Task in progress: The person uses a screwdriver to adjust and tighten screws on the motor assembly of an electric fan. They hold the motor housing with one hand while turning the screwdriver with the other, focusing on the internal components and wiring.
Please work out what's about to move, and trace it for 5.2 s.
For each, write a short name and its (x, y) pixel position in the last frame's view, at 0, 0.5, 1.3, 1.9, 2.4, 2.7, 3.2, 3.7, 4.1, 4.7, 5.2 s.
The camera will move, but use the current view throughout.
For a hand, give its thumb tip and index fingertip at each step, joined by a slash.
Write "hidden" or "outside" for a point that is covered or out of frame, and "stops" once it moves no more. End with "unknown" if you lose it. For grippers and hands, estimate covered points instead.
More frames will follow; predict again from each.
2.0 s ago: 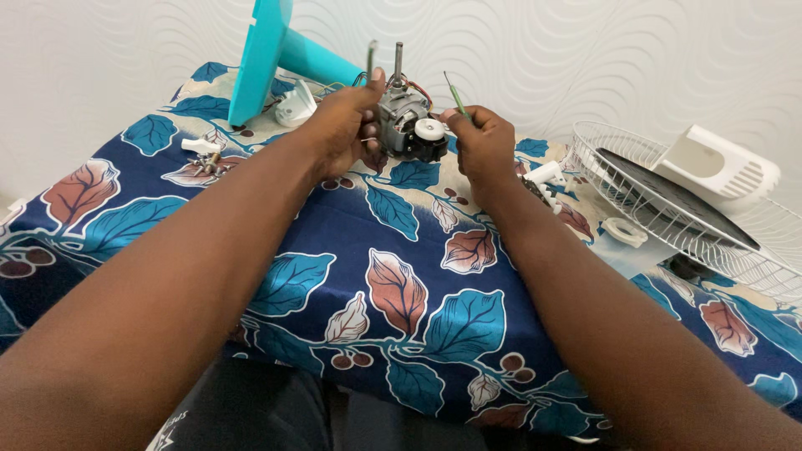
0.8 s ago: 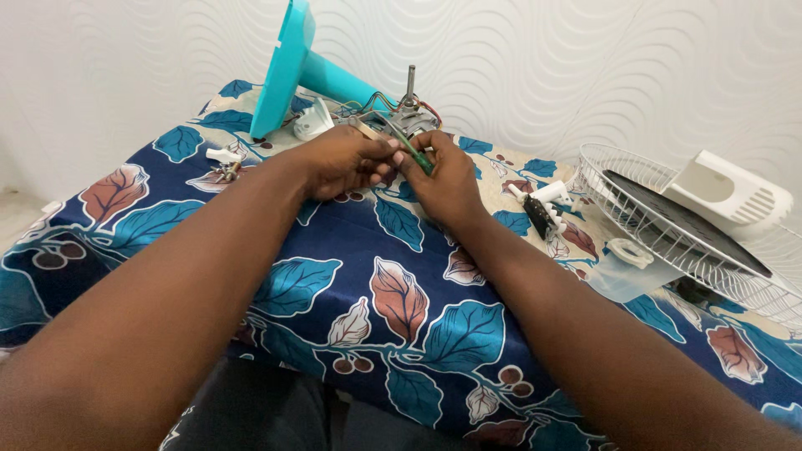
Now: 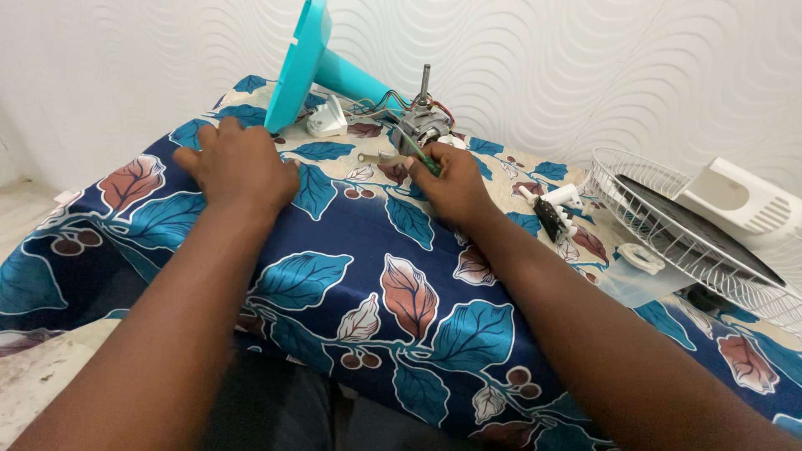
green screwdriver: (419, 152) (419, 151) (447, 131) (482, 114) (488, 107) (480, 108) (475, 121) (475, 121) (476, 120) stops
flat metal link arm: (382, 159) (383, 163) (405, 147) (445, 131) (443, 128) (441, 130) (442, 133) (441, 135) hidden hidden hidden
left hand: (292, 168)/(262, 152) (276, 172)/(262, 163) (298, 136)/(291, 136) (437, 117)/(434, 106) (430, 116)/(426, 107) (432, 117)/(427, 111) (432, 128)/(427, 122) (432, 129)/(427, 123) (439, 127)/(437, 122) (443, 126)/(442, 120) (448, 128)/(445, 125)
right hand: (409, 164)/(413, 171) (409, 164)/(413, 171) (428, 136)/(430, 149) (462, 120)/(457, 137) (473, 111)/(465, 135) (467, 113)/(457, 135) (450, 142)/(452, 135) (449, 143)/(451, 137) (453, 138)/(452, 137) stops

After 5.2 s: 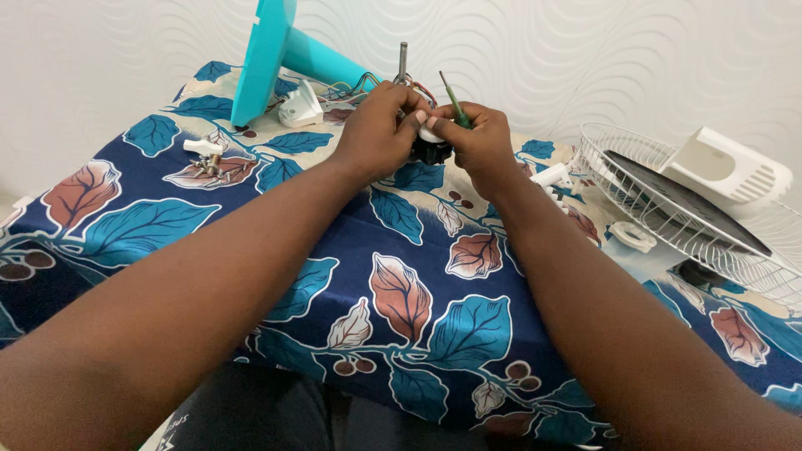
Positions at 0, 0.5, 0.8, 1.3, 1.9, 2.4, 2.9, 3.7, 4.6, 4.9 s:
green screwdriver: (455, 101) (455, 102) (454, 101) (455, 103) (454, 103) (455, 102) (472, 82) (481, 43) (459, 59) (455, 60)
left hand: (422, 116)/(419, 112) (420, 117)/(416, 116) (421, 117)/(419, 114) (410, 132)/(424, 113) (417, 122)/(426, 110) (413, 128)/(433, 113) (419, 124)/(420, 116) stops
right hand: (432, 122)/(430, 120) (431, 124)/(429, 122) (431, 124)/(432, 119) (434, 127)/(438, 121) (436, 127)/(438, 121) (436, 127)/(440, 119) (469, 97)/(475, 97) (481, 27)/(473, 44) (451, 65)/(440, 54) (451, 65)/(437, 53)

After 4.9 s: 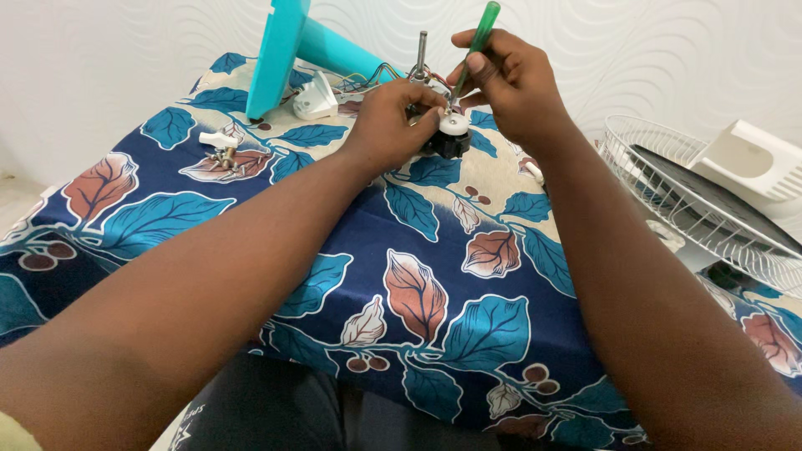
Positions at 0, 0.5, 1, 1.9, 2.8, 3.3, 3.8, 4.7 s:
right hand: (471, 55)/(456, 43) (459, 61)/(462, 34) (452, 65)/(480, 41) (468, 44)/outside (484, 53)/(495, 2) (476, 53)/outside (464, 55)/outside (463, 51)/(483, 4)

